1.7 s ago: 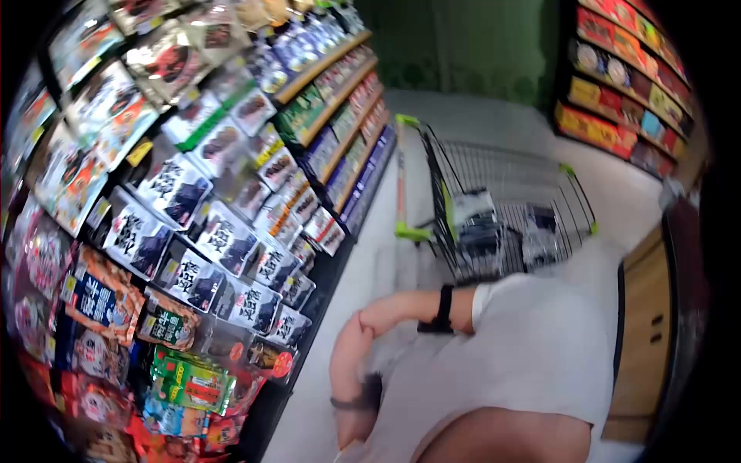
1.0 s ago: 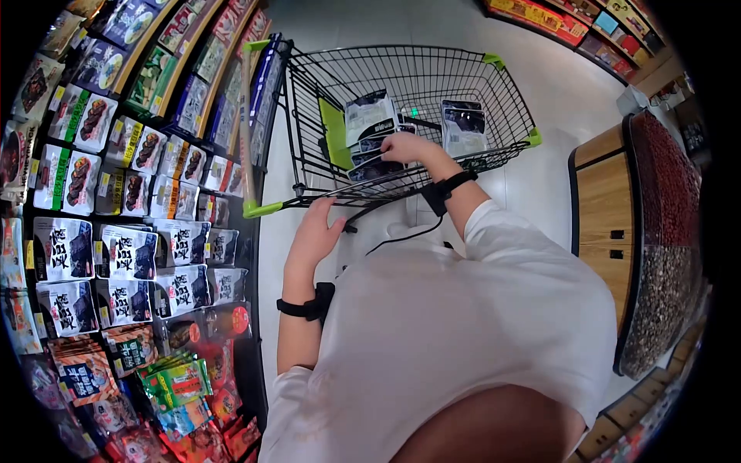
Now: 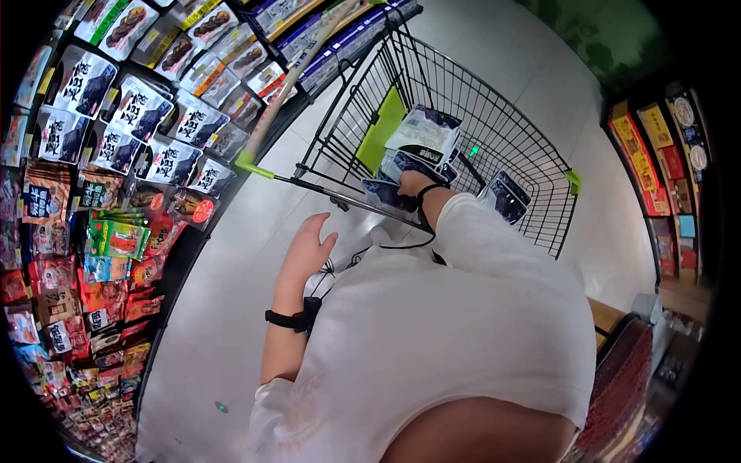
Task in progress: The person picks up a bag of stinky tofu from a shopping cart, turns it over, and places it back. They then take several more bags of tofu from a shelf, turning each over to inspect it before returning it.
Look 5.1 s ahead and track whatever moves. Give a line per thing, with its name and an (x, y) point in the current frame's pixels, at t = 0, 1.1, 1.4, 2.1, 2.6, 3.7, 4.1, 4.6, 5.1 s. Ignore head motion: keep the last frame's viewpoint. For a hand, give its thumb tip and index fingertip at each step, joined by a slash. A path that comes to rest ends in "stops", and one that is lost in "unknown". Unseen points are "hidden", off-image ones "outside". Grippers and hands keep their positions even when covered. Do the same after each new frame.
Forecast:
white and black stinky tofu bag: (408, 167) (352, 88) (207, 152) (151, 194) (110, 257) (114, 162) (100, 158) (100, 158) (106, 149)
left hand: (333, 233)/(327, 213) (294, 167)/(296, 143) (152, 186)/(140, 169) (149, 228)/(112, 243) (115, 266)/(115, 248) (99, 173)/(101, 174) (90, 171)/(91, 169) (92, 169)/(93, 169) (113, 157)/(113, 154)
right hand: (401, 190)/(404, 184) (456, 126)/(441, 98) (385, 177)/(320, 127) (208, 205)/(198, 197) (114, 242)/(104, 200) (113, 144)/(122, 144) (103, 141)/(112, 142) (104, 140)/(112, 142) (109, 134)/(115, 129)

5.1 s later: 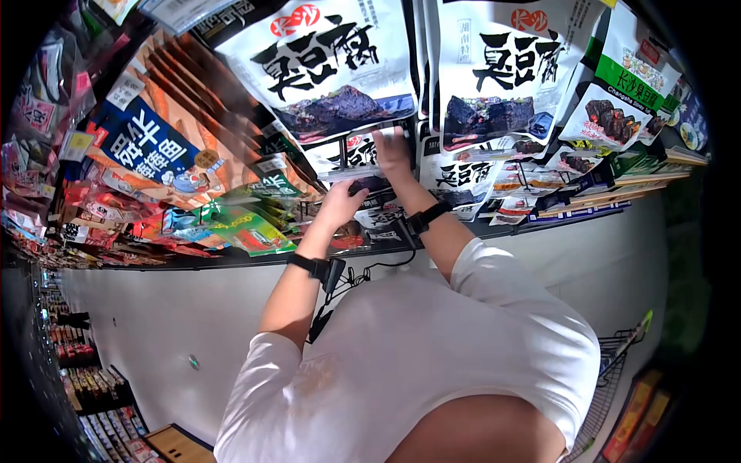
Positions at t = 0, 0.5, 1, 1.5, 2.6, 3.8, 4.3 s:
white and black stinky tofu bag: (359, 160) (362, 172) (359, 186) (359, 186) (356, 159) stops
left hand: (365, 189)/(362, 175) (382, 220)/(382, 205) (439, 360)/(446, 350) (461, 351)/(466, 347) (341, 187)/(342, 181) (352, 189)/(346, 187) (490, 275)/(495, 273)
right hand: (373, 131)/(382, 131) (385, 205)/(400, 183) (439, 352)/(438, 344) (492, 404)/(489, 395) (388, 182)/(405, 156) (382, 177)/(396, 167) (498, 298)/(491, 298)

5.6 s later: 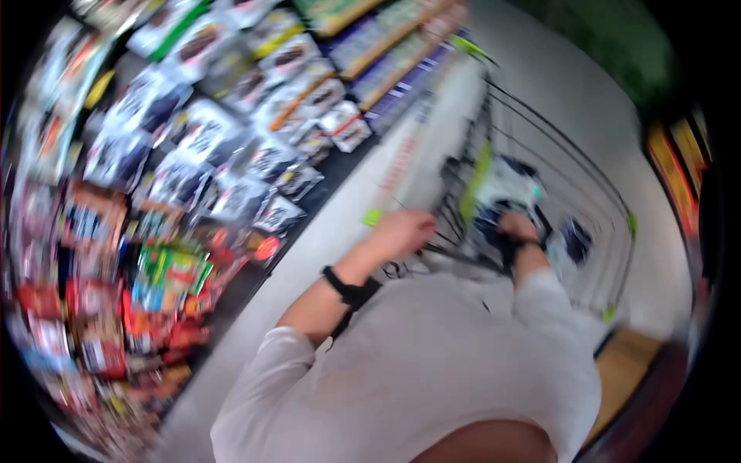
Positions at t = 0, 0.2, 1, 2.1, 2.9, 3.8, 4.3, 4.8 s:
white and black stinky tofu bag: (500, 220) (507, 202) (175, 241) (132, 204) (99, 172) (103, 167) (103, 164) (106, 160)
left hand: (430, 229)/(431, 222) (429, 212)/(432, 213) (149, 281)/(147, 257) (98, 217)/(95, 207) (80, 184)/(78, 183) (82, 173)/(83, 174) (86, 173)/(83, 180) (103, 178)/(92, 191)
right hand: (498, 225)/(502, 223) (518, 199)/(520, 199) (237, 288)/(217, 278) (108, 179)/(110, 175) (93, 137)/(99, 140) (93, 135)/(96, 134) (95, 142)/(95, 123) (106, 156)/(107, 127)

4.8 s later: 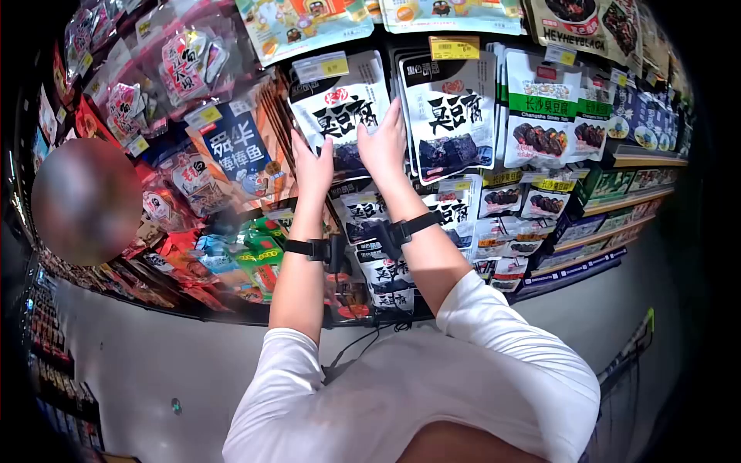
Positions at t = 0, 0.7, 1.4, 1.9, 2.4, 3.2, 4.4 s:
white and black stinky tofu bag: hidden hidden (594, 431) (594, 431) hidden outside (383, 261)
left hand: (328, 137)/(291, 128) (450, 382)/(453, 350) (575, 458)/(586, 445) (567, 462)/(573, 451) outside/(587, 440) outside (361, 266)/(365, 262)
right hand: (363, 122)/(401, 95) (434, 377)/(443, 351) (603, 436)/(600, 432) (581, 436)/(576, 437) unknown

